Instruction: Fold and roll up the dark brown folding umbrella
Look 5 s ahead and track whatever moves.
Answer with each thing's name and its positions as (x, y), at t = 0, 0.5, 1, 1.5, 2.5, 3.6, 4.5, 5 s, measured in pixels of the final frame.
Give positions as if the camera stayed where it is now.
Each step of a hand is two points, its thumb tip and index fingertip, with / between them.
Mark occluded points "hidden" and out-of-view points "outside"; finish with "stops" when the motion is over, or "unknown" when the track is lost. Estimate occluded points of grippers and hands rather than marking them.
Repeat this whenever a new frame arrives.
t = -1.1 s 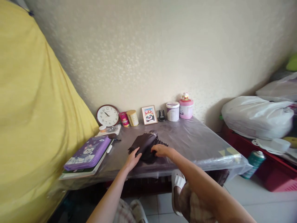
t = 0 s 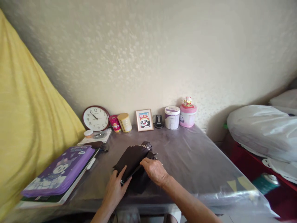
dark brown folding umbrella: (135, 164) (133, 166) (128, 166) (130, 167) (130, 164) (129, 164) stops
left hand: (128, 176)/(126, 165) (127, 173)/(127, 167) (122, 175)/(125, 170) (117, 169)/(114, 163) unknown
right hand: (144, 166)/(142, 167) (136, 157)/(133, 157) (125, 152)/(123, 152) (133, 154)/(130, 153) (143, 201)/(134, 178) (147, 173)/(144, 173) (133, 165)/(132, 165) (127, 160)/(127, 160)

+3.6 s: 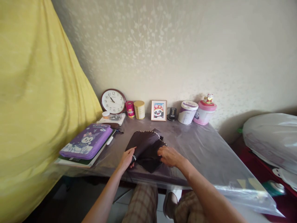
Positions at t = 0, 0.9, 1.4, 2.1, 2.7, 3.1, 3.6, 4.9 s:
left hand: (135, 149)/(136, 147) (136, 150)/(138, 147) (142, 161)/(139, 148) (142, 155)/(143, 149) (138, 154)/(133, 145) (134, 150)/(137, 148) (135, 147)/(139, 145) (131, 148)/(132, 152)
right hand: (162, 158)/(159, 158) (152, 149)/(150, 149) (147, 144)/(146, 144) (152, 137)/(152, 137) (154, 136)/(151, 133) (163, 134)/(162, 135) (157, 135)/(155, 137) (160, 162)/(155, 156)

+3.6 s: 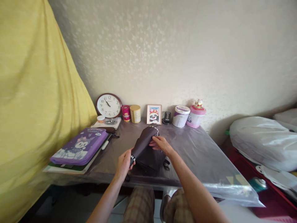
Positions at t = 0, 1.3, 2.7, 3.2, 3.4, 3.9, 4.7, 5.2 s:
dark brown folding umbrella: (145, 147) (140, 149) (144, 154) (144, 155) (144, 155) (145, 153) (143, 154) (141, 154)
left hand: (132, 150)/(135, 148) (128, 151)/(129, 155) (132, 156)/(136, 154) (135, 159)/(136, 159) (135, 159)/(133, 156) (133, 157)/(133, 153) (131, 155)/(131, 153) (130, 154)/(131, 153)
right hand: (153, 137)/(152, 140) (157, 164)/(151, 158) (144, 140)/(142, 141) (138, 143)/(137, 143) (139, 144)/(137, 143) (161, 144)/(159, 145) (166, 157)/(162, 153) (164, 164)/(158, 157)

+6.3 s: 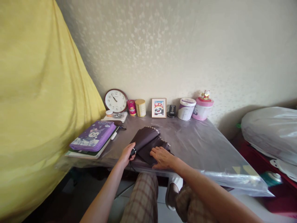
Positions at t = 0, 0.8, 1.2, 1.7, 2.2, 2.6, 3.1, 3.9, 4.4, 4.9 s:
dark brown folding umbrella: (147, 144) (146, 143) (146, 143) (147, 143) (147, 143) (148, 144) (148, 146) (147, 140) (150, 137) (150, 137)
left hand: (136, 143)/(137, 144) (136, 143)/(137, 144) (136, 143)/(137, 144) (136, 144)/(137, 143) (137, 145)/(138, 141) (141, 148)/(139, 142) (142, 151)/(134, 141) (138, 144)/(139, 139) (149, 152)/(148, 142) (145, 149)/(153, 156)
right hand: (153, 169)/(152, 157) (160, 154)/(156, 153) (160, 145)/(158, 146) (157, 139)/(155, 140) (152, 131)/(150, 131) (149, 130)/(146, 130) (143, 134)/(142, 134) (153, 128)/(153, 131) (154, 126)/(154, 126) (154, 125)/(153, 126)

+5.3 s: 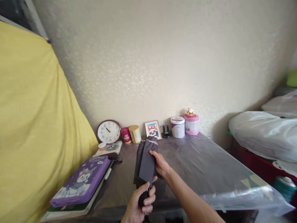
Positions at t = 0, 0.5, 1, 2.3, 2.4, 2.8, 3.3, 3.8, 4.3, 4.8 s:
dark brown folding umbrella: (147, 165) (147, 167) (147, 170) (149, 170) (149, 170) (150, 171) (151, 172) (151, 172) stops
left hand: (148, 184)/(155, 180) (156, 189)/(156, 190) (154, 192)/(153, 200) (156, 191)/(156, 201) (157, 191)/(155, 202) (158, 193)/(154, 196) (159, 193)/(153, 192) (159, 190)/(153, 187) (160, 191)/(157, 190) (145, 167)/(142, 164)

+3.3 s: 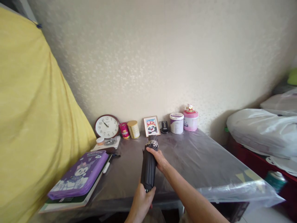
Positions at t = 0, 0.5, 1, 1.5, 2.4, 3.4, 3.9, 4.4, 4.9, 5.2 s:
dark brown folding umbrella: (149, 166) (149, 166) (150, 167) (150, 168) (150, 167) (148, 170) (143, 170) (146, 171) (144, 172) (138, 172)
left hand: (157, 186)/(151, 185) (157, 184)/(151, 181) (158, 185)/(154, 184) (143, 161)/(141, 158) (140, 166)/(141, 167) (155, 165)/(152, 164) (148, 163)/(151, 168) (150, 163)/(156, 168) (147, 165)/(152, 169) (143, 166)/(142, 175)
right hand: (148, 148)/(148, 149) (148, 148)/(147, 149) (148, 148)/(148, 148) (146, 149)/(147, 149) (149, 148)/(149, 149) (148, 148)/(149, 148) (156, 141)/(149, 149) unknown

